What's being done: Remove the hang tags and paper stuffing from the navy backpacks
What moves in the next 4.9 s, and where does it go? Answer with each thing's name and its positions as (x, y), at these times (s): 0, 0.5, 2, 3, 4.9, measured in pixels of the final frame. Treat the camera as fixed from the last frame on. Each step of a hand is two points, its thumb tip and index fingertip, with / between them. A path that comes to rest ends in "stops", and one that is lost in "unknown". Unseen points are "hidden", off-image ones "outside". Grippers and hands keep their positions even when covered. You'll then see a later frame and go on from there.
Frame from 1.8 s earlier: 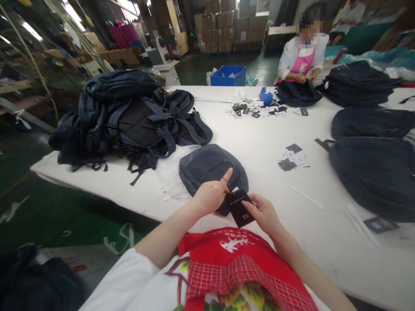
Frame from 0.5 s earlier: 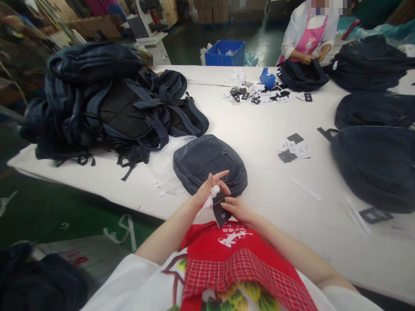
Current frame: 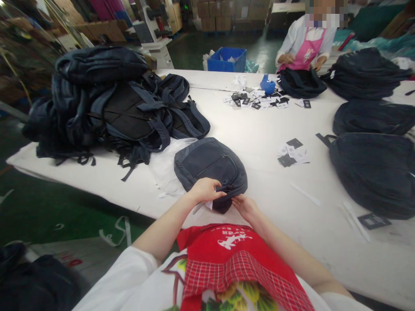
navy backpack: (211, 169) (210, 172) (213, 177) (213, 176) (413, 114)
black and white hang tags: (219, 205) (203, 189) (224, 211) hidden hidden
crumpled white paper: (206, 205) hidden (215, 203) (222, 206) hidden
left hand: (225, 194)/(221, 188) (230, 197)/(227, 195) (231, 201)/(229, 195) (229, 188)/(229, 196) (205, 178)/(204, 181)
right hand: (236, 196)/(236, 195) (228, 198)/(228, 198) (227, 217)/(220, 205) (241, 198)/(236, 198) outside

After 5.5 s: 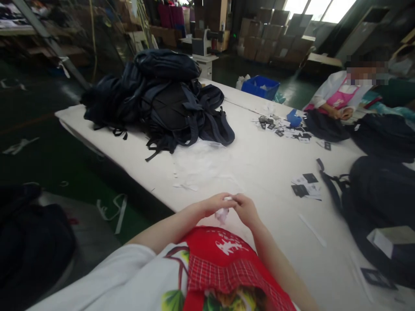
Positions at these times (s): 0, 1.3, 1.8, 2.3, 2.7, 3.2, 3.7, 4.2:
navy backpack: (172, 112) (162, 105) (166, 91) (245, 162) (258, 187) (261, 198) (246, 185) (255, 198)
crumpled white paper: (223, 212) hidden (158, 101) (212, 145) (292, 220) (288, 245) (312, 209) (294, 198)
left hand: (238, 204)/(236, 204) (170, 127)/(168, 135) (155, 74)/(167, 84) (218, 120)/(216, 138) (214, 167)/(223, 162) (240, 163)/(241, 150) (242, 162)/(241, 165) (235, 170)/(237, 174)

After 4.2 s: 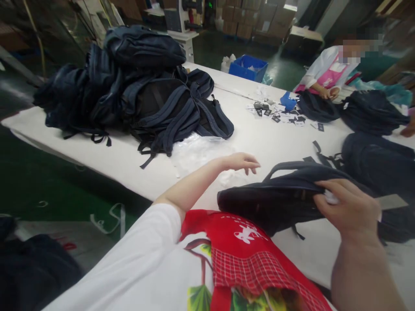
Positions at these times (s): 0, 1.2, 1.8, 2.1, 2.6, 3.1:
navy backpack: (285, 200) (265, 188) (254, 190) (256, 189) (250, 183) (244, 181)
crumpled white paper: (331, 197) (338, 173) (310, 174) (299, 177) (250, 197) (249, 202)
left hand: (253, 170)/(253, 172) (298, 168)/(288, 174) (304, 165)/(286, 172) (306, 158)/(286, 162) (295, 147)/(283, 154) (273, 165)/(263, 164)
right hand: (320, 189)/(317, 181) (332, 175)/(337, 157) (307, 167)/(300, 166) (299, 172)/(296, 170) (250, 193)/(245, 191) (249, 199)/(243, 196)

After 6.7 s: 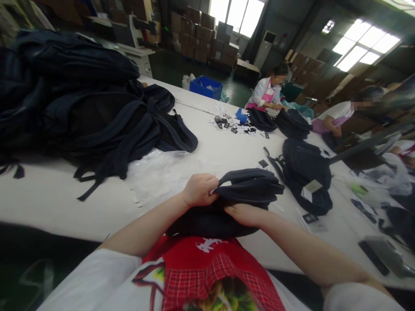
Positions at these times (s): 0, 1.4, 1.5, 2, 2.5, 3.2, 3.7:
navy backpack: (230, 200) (196, 195) (196, 196) (200, 189) (211, 195) (213, 161) (199, 172)
crumpled white paper: hidden (178, 199) (166, 196) (146, 204) (146, 193) (180, 193) (194, 186)
left hand: (218, 191)/(212, 192) (188, 193)/(189, 203) (175, 192)/(174, 203) (154, 200)/(153, 210) (153, 186)/(156, 184) (191, 188)/(191, 173) (195, 187)/(193, 182)
right hand: (224, 210)/(219, 207) (215, 169)/(218, 169) (218, 169)/(223, 170) (231, 163)/(233, 166) (255, 176)/(251, 173) (226, 177)/(220, 169) (205, 189)/(206, 185)

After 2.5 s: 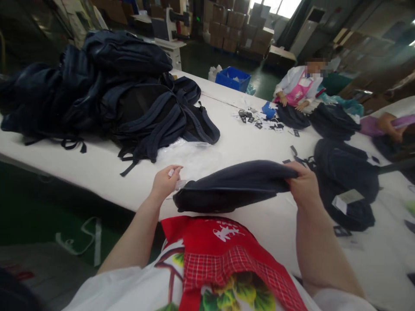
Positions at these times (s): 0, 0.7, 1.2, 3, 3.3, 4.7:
navy backpack: (233, 187) (240, 152) (222, 163) hidden hidden (214, 175)
black and white hang tags: hidden hidden hidden (280, 176) (277, 175) (241, 191)
crumpled white paper: (174, 175) (208, 178) (216, 176) hidden hidden (228, 178)
left hand: (181, 170)/(182, 169) (217, 175)/(218, 161) (217, 176)/(215, 172) unknown
right hand: (283, 174)/(279, 170) (252, 170)/(248, 161) (226, 180)/(228, 176) (279, 176)/(280, 179) (289, 171)/(289, 173) (250, 187)/(246, 188)

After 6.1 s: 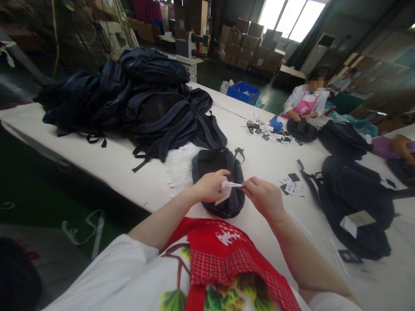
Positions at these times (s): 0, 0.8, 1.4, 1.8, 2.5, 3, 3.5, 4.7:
navy backpack: (218, 177) (218, 177) (218, 177) (218, 177) (218, 177) (221, 178) (219, 180) (226, 174)
black and white hang tags: (228, 189) (234, 190) (232, 196) (234, 201) (235, 196) (219, 196) (197, 212) (194, 172)
crumpled white paper: (224, 185) (219, 177) (218, 175) (210, 169) (210, 177) (203, 193) (183, 209) (202, 184)
left hand: (223, 193)/(224, 191) (223, 183)/(221, 178) (228, 182)/(226, 180) (217, 172)/(219, 170) (209, 153)/(213, 178) (212, 174)/(213, 197) (189, 184)/(196, 210) (213, 186)/(206, 194)
right hand: (242, 187)/(245, 189) (239, 186)/(240, 192) (230, 195)/(230, 196) (231, 199)/(231, 199) (233, 195)/(230, 194) (228, 206)/(228, 206) (223, 222)/(223, 223) (247, 199)/(245, 195)

